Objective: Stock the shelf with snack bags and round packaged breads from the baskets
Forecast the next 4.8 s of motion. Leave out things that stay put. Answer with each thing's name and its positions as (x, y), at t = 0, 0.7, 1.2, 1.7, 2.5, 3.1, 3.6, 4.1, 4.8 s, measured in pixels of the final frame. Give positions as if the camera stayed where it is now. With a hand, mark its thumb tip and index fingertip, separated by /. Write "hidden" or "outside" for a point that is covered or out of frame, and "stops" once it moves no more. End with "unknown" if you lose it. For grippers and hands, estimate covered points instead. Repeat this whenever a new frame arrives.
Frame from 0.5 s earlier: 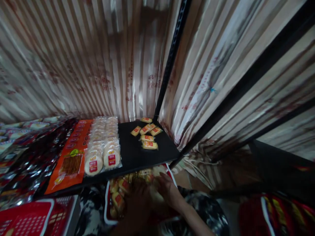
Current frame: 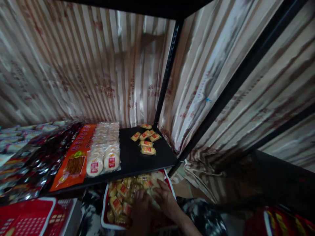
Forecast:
round white bread packet with red label: (156, 197) (150, 205) (144, 204) (142, 203) (136, 186) (132, 202) (126, 221) (112, 212) (94, 176)
left hand: (147, 201)/(151, 198) (139, 194)/(141, 195) (139, 212)/(140, 196) (137, 195)/(137, 193) (132, 199)/(131, 199) (129, 215)/(127, 205) (118, 225)/(124, 211) (108, 207)/(117, 195) (88, 187)/(84, 173)
right hand: (156, 197)/(152, 191) (147, 202)/(145, 190) (146, 218)/(143, 200) (144, 213)/(140, 194) (140, 190)/(139, 189) (134, 211)/(138, 200) (134, 216)/(130, 201) (119, 209)/(122, 202) (100, 174)/(102, 174)

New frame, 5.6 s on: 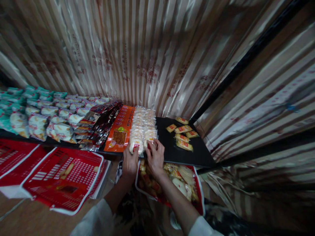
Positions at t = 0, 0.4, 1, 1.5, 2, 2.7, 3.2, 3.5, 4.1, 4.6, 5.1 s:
round white bread packet with red label: (180, 187) (180, 187) (180, 187) (180, 187) (176, 188) (180, 194) (175, 184) (168, 184) (152, 152) (151, 147) (149, 147)
left hand: (136, 154)/(138, 147) (137, 151)/(137, 144) (138, 150)/(138, 143) (149, 170)/(151, 165) (167, 199)/(171, 198) (164, 199)/(169, 201) (167, 186)/(164, 179) (165, 186)/(163, 182) (147, 158)/(146, 151) (143, 158)/(146, 151) (140, 152)/(141, 146)
right hand: (147, 148)/(147, 141) (150, 148)/(151, 140) (149, 148)/(152, 139) (161, 160)/(161, 152) (177, 199)/(175, 185) (190, 189)/(185, 184) (187, 185)/(179, 184) (176, 186)/(171, 182) (155, 152)/(155, 153) (154, 148)/(154, 149) (153, 148)/(155, 142)

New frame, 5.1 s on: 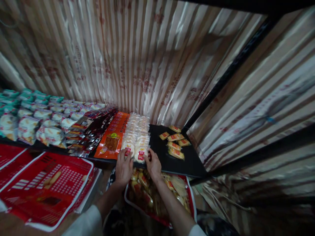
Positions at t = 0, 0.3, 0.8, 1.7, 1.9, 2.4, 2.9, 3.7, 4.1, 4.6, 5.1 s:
round white bread packet with red label: hidden hidden hidden hidden hidden (171, 206) (173, 202) (171, 202) (158, 189) (152, 184) (147, 194)
left hand: (131, 159)/(133, 153) (133, 161)/(134, 154) (130, 161)/(132, 151) (133, 167)/(137, 156) (145, 184)/(151, 177) (158, 203)/(166, 198) (161, 194)/(166, 192) (162, 197)/(165, 194) (152, 185)/(149, 182) (148, 182)/(142, 176) (144, 191)/(149, 185)
right hand: (145, 155)/(148, 150) (145, 155)/(148, 151) (144, 162)/(143, 155) (157, 174)/(152, 169) (174, 185)/(169, 181) (185, 189)/(180, 183) (186, 184)/(183, 187) (178, 194)/(174, 192) (166, 192)/(164, 187) (158, 188)/(157, 189) (152, 192)/(150, 178)

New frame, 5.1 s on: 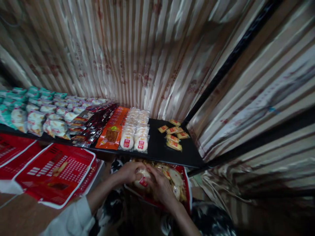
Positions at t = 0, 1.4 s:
round white bread packet with red label: (143, 179) (140, 146)
left hand: (140, 176)/(146, 172) (136, 154)/(140, 148)
right hand: (148, 177)/(146, 165) (144, 147)/(145, 145)

